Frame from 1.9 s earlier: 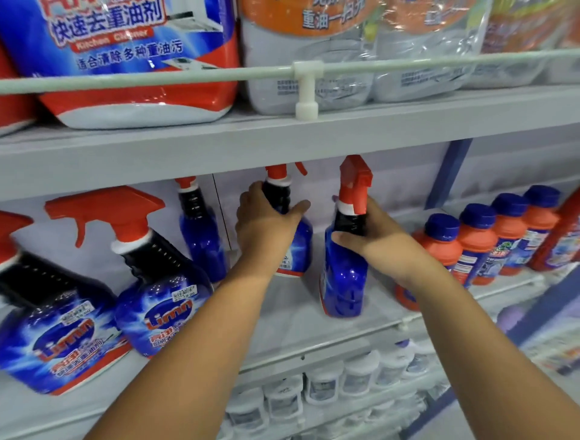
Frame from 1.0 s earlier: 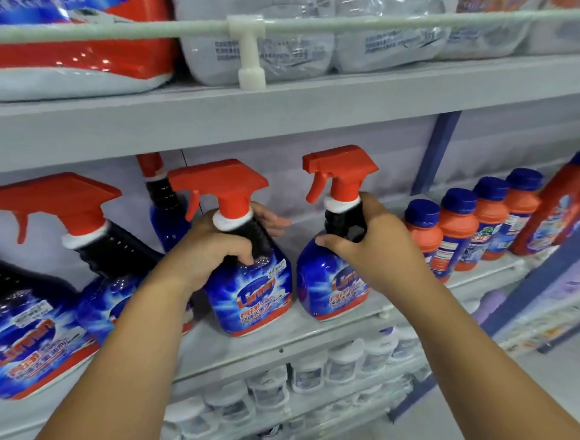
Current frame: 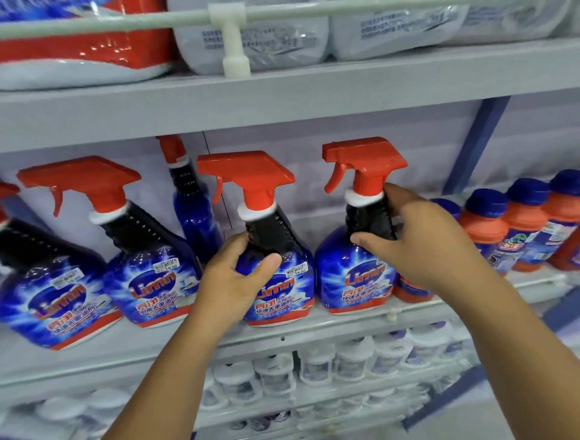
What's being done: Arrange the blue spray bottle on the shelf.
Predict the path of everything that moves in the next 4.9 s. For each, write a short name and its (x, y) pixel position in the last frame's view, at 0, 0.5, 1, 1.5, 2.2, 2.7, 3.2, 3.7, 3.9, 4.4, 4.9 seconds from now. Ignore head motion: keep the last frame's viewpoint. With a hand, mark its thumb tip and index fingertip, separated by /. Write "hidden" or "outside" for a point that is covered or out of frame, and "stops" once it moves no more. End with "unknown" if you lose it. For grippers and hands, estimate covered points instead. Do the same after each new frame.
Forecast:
blue spray bottle with red trigger: (194, 207) (194, 207) (194, 207) (194, 207) (185, 218) (167, 255) (173, 255) (169, 272) (174, 272) (169, 271) (166, 271)
blue spray bottle with red trigger: (145, 261) (145, 261) (145, 261) (75, 272) (69, 270) (64, 270) stops
blue spray bottle with red trigger: (50, 286) (50, 286) (50, 286) outside outside stops
left hand: (277, 256)/(271, 236) (269, 266)/(250, 234) (43, 277)/outside (8, 281)/outside (68, 267)/(62, 243) (95, 295)/(90, 260) (188, 257)/(173, 237) (183, 275)/(170, 255) (191, 277)/(177, 255) (183, 277)/(175, 247) (188, 269)/(171, 248)
right hand: (352, 236)/(363, 197) (368, 238)/(376, 205) (144, 289)/(151, 257) (73, 297)/(80, 230) (165, 187)/(174, 175) (133, 230)/(177, 207) (268, 224)/(282, 206) (256, 244)/(263, 220) (254, 244)/(261, 221) (253, 247)/(262, 223) (370, 213)/(389, 195)

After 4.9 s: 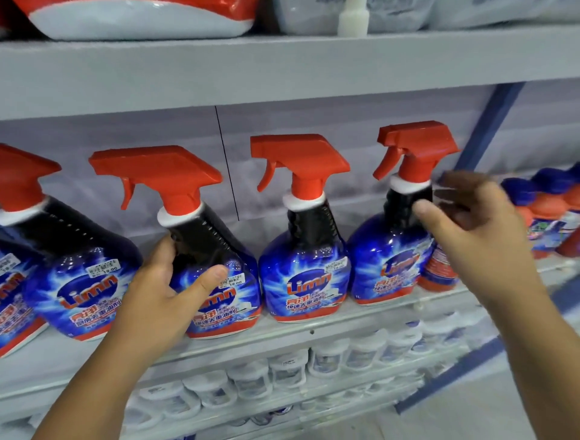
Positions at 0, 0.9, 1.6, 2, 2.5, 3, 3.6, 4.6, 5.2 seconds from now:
blue spray bottle with red trigger: (397, 234) (393, 233) (394, 246) stops
blue spray bottle with red trigger: (207, 263) (216, 265) (205, 266) (168, 273) (184, 271) (189, 270) (188, 267) (199, 265) (199, 265)
blue spray bottle with red trigger: (72, 268) (72, 268) (72, 268) (72, 268) (91, 284) (101, 282) (91, 284) (91, 284) (132, 276)
blue spray bottle with red trigger: (11, 292) (11, 292) (11, 292) (11, 292) (11, 292) (11, 292) outside outside outside
left hand: (227, 261)/(207, 239) (225, 274)/(213, 250) (220, 278)/(194, 239) (40, 275)/(3, 243) (99, 303)/(80, 262) (113, 300)/(96, 262) outside outside outside
right hand: (419, 201)/(434, 182) (384, 220)/(399, 192) (407, 217)/(429, 189) (195, 270)/(207, 237) (178, 259)/(193, 222) (180, 260)/(193, 228) (175, 263)/(186, 229) (129, 292)/(151, 260) (67, 292)/(87, 244)

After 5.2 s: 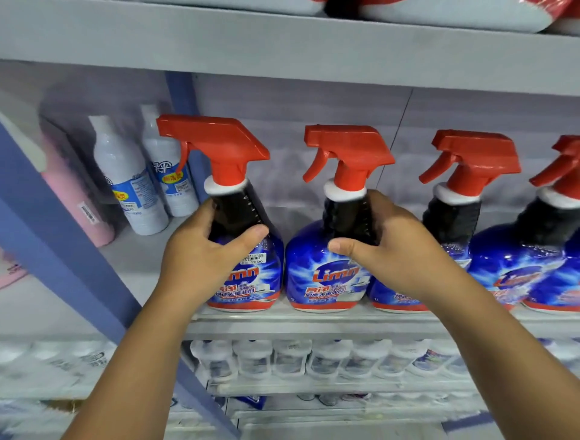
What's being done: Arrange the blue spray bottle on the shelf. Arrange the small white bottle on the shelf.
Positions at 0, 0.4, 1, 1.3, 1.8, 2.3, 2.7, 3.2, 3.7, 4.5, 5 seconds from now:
blue spray bottle with red trigger: (333, 240) (331, 240) (294, 234) (294, 234) (294, 234) (294, 234) (294, 234) hidden hidden hidden hidden
blue spray bottle with red trigger: (241, 238) (241, 238) (235, 239) (231, 246) stops
small white bottle with blue label: (129, 180) (129, 180) (129, 180) (129, 180) (129, 180) (129, 180) (129, 180) (128, 180) (58, 225) outside outside
small white bottle with blue label: (169, 165) (169, 165) (169, 165) (169, 165) (169, 165) (169, 165) (169, 165) (169, 165) (169, 165) (161, 168) (157, 183)
left hand: (262, 226)/(244, 218) (260, 228)/(237, 211) (268, 256)/(228, 225) (210, 317)/(169, 291) outside outside outside outside outside outside outside
right hand: (331, 242)/(342, 205) (336, 247)/(343, 203) (443, 270)/(461, 226) (443, 287)/(459, 250) outside/(100, 390) outside outside/(4, 263) (92, 187)/(98, 179) outside/(4, 210) (136, 182)/(163, 186) (128, 191)/(145, 191)

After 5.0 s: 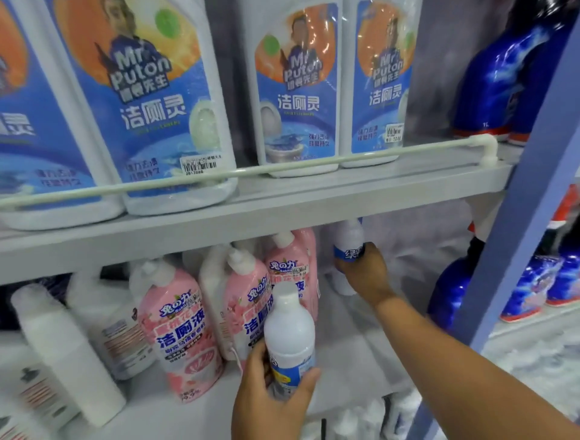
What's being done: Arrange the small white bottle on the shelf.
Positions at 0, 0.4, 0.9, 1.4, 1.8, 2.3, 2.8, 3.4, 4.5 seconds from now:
small white bottle with blue label: (290, 343) (290, 344) (275, 355) outside hidden hidden hidden hidden hidden
small white bottle with blue label: (348, 254) (371, 327) (362, 337) outside hidden hidden hidden hidden hidden
left hand: (327, 387)/(283, 339) (314, 381)/(280, 342) (318, 387)/(280, 359) outside unknown
right hand: (338, 264)/(352, 261) (353, 358)/(369, 325) (349, 382)/(368, 339) outside unknown

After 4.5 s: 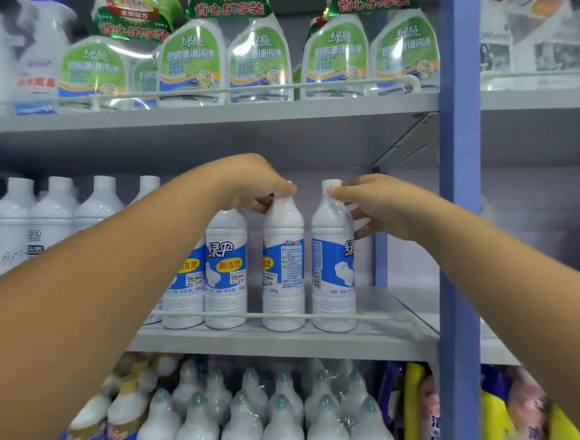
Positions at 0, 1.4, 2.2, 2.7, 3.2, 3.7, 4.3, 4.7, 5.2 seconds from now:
small white bottle with blue label: (284, 259) (268, 257) (268, 256) (266, 258) (266, 258) hidden hidden hidden hidden
small white bottle with blue label: (333, 258) (311, 255) (310, 254) (308, 254) (308, 254) hidden hidden hidden hidden
left hand: (297, 190)/(287, 195) (286, 194)/(265, 197) (286, 193)/(264, 194) (257, 243)/(238, 217) outside outside outside outside outside
right hand: (327, 192)/(333, 196) (297, 188)/(306, 192) (298, 191)/(306, 194) (318, 223)/(341, 207) outside outside outside outside outside

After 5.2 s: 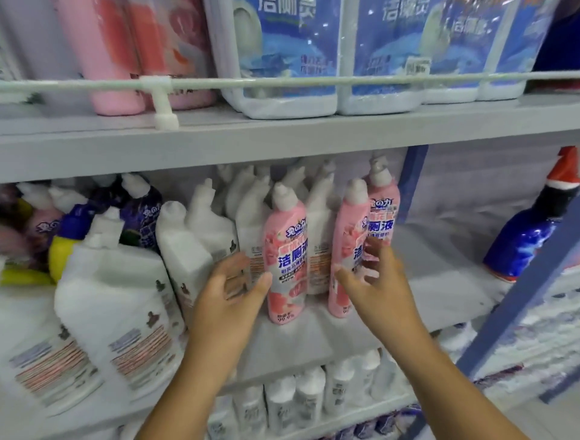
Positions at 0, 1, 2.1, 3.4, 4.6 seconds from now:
pink toilet cleaner bottle: (285, 259) (315, 264) (431, 232) (457, 186) (457, 186)
pink toilet cleaner bottle: (348, 249) (407, 216) (396, 177) hidden hidden
white angled-neck cleaner bottle: (254, 231) (254, 231) (267, 239) (440, 244) (434, 250)
white angled-neck cleaner bottle: (319, 236) (319, 236) (319, 236) (358, 250) (376, 231)
white angled-neck cleaner bottle: hidden hidden (310, 208) (310, 208) (295, 235)
left hand: (273, 276)/(252, 253) (320, 279)/(302, 263) (261, 229)/(241, 211) (360, 244)/(343, 222) (267, 190)/(251, 186)
right hand: (335, 268)/(361, 239) (398, 226)/(408, 210) (409, 242)/(420, 223) (431, 231)/(445, 211) (280, 214)/(291, 207)

